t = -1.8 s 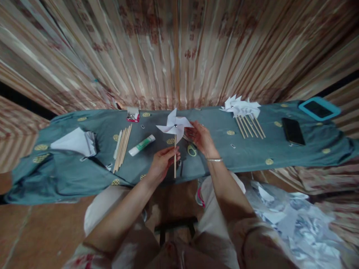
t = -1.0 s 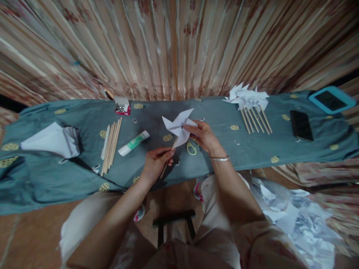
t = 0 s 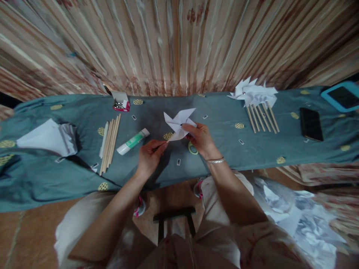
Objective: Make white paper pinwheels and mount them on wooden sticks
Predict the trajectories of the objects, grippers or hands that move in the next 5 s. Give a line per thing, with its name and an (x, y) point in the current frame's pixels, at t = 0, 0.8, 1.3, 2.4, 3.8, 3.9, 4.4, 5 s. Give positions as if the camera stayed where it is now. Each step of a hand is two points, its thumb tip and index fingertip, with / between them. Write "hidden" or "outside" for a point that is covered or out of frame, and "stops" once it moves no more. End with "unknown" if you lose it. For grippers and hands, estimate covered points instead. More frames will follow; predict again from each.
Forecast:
white paper pinwheel: (180, 125) (174, 132) (169, 137) (166, 141) (168, 145) (168, 145) (163, 140) (166, 142)
small metal thumbtack: (181, 125) (174, 132) (170, 138) (167, 142) (169, 146) (169, 147) hidden hidden
left hand: (168, 145)/(169, 146) (168, 145)/(169, 146) (165, 137)/(165, 140) (166, 138)/(163, 145) (169, 142)/(166, 147) (169, 141)/(166, 147) (162, 135)/(159, 141) (165, 137)/(163, 143)
right hand: (181, 126)/(183, 125) (175, 132)/(176, 131) (170, 139)/(171, 136) (168, 144)/(170, 137) (170, 149)/(171, 148) (170, 149)/(171, 149) (186, 142)/(186, 142) (177, 149)/(174, 145)

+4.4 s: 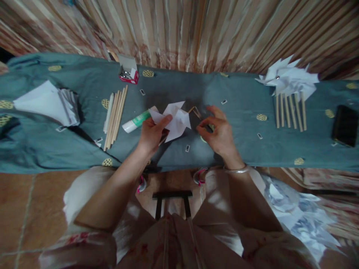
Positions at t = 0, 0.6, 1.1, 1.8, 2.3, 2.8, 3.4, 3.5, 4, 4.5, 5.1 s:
white paper pinwheel: (174, 121) (177, 123) (179, 125) (180, 127) (181, 128) (180, 127) (182, 128) (182, 128) (184, 126) (182, 124) (182, 124)
left hand: (174, 114)/(169, 121) (177, 118)/(173, 124) (180, 121)/(176, 126) (182, 125)/(178, 131) (181, 124)/(177, 132) (179, 124)/(175, 132) (181, 124)/(177, 133) (181, 124)/(177, 133) (187, 131)/(181, 130) (183, 126)/(180, 126) (182, 125)/(180, 126)
right hand: (198, 127)/(199, 127) (189, 133)/(185, 128) (187, 131)/(185, 130) (183, 131)/(185, 131) (185, 132)/(186, 133) (183, 135)/(184, 136) (186, 131)/(186, 132) (185, 132)/(186, 133) (187, 129)/(188, 130) (189, 124)/(189, 126) (191, 121)/(192, 120)

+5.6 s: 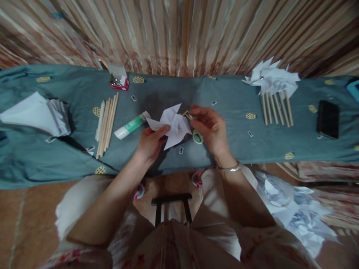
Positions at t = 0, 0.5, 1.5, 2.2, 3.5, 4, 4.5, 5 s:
white paper pinwheel: (172, 126) (174, 129) (172, 130) (172, 131) (169, 127) (173, 130) (173, 135) (172, 130)
left hand: (171, 127)/(168, 127) (174, 129)/(173, 129) (174, 132)/(173, 130) (174, 131)/(171, 131) (170, 125)/(169, 127) (177, 131)/(175, 133) (179, 133)/(176, 134) (174, 127)/(173, 130)
right hand: (188, 121)/(191, 115) (185, 126)/(179, 126) (183, 132)/(173, 133) (183, 133)/(172, 134) (182, 136)/(178, 133) (178, 133)/(173, 133) (178, 135)/(176, 130) (178, 136)/(181, 131)

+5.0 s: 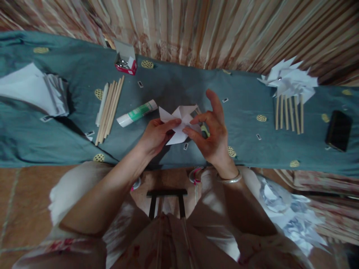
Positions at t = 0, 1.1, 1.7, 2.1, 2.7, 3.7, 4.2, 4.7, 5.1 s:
white paper pinwheel: (181, 123) (182, 120) (183, 121) (183, 120) (183, 121) (182, 121) (180, 119) (160, 103) (166, 110)
left hand: (182, 120)/(181, 122) (184, 119)/(182, 123) (184, 121)/(182, 124) (185, 121)/(183, 123) (186, 123)/(183, 124) (186, 122)/(184, 123) (181, 119)/(179, 122) (164, 106)/(159, 104) (167, 111)/(164, 112)
right hand: (186, 129)/(191, 125) (188, 126)/(188, 127) (188, 125)/(187, 124) (189, 125)/(189, 126) (189, 125)/(190, 127) (189, 123)/(189, 124) (191, 123)/(191, 122) (197, 130)/(192, 131) (188, 135)/(184, 133)

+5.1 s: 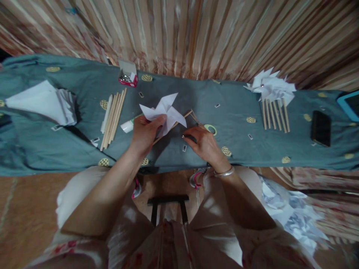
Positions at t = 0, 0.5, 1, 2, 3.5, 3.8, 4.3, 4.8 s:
white paper pinwheel: (165, 115) (165, 115) (164, 113) (166, 115) (176, 127) (176, 128) stops
left hand: (167, 117)/(164, 117) (167, 116)/(165, 117) (166, 115)/(164, 115) (167, 117)/(166, 119) (182, 128)/(180, 126) (180, 128)/(180, 128) (181, 129)/(180, 129) (181, 132)/(180, 130)
right hand: (186, 137)/(182, 136) (182, 137)/(180, 137) (176, 142)/(174, 145) (179, 144)/(175, 147) (181, 132)/(181, 131) stops

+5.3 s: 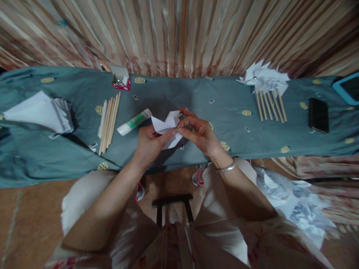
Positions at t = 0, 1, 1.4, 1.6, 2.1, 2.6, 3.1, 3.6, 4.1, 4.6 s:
white paper pinwheel: (171, 129) (172, 126) (173, 127) (175, 126) (174, 127) (172, 130) (199, 113) (197, 121) (192, 129) (189, 130)
wooden stick: (166, 126) (166, 126) (166, 126) (166, 126) (166, 126) (166, 126) (170, 122) (173, 125) (180, 125) (182, 131)
small metal thumbtack: hidden hidden (173, 127) (174, 127) (182, 123) (190, 119) (200, 114) (199, 121) hidden hidden
left hand: (178, 131)/(174, 127) (175, 130)/(173, 128) (175, 129)/(174, 127) (173, 129)/(173, 129) (173, 129)/(173, 128) (176, 130)/(174, 127) (167, 122)/(169, 121) (169, 127)/(174, 125) (177, 137)/(175, 140) (177, 140)/(176, 144)
right hand: (175, 130)/(178, 131) (174, 129)/(178, 127) (174, 129)/(178, 128) (173, 129)/(177, 128) (174, 128)/(179, 129) (173, 129)/(176, 129) (200, 115)/(202, 116) (200, 123)/(199, 121) (200, 129)/(197, 128) (199, 132)/(192, 129)

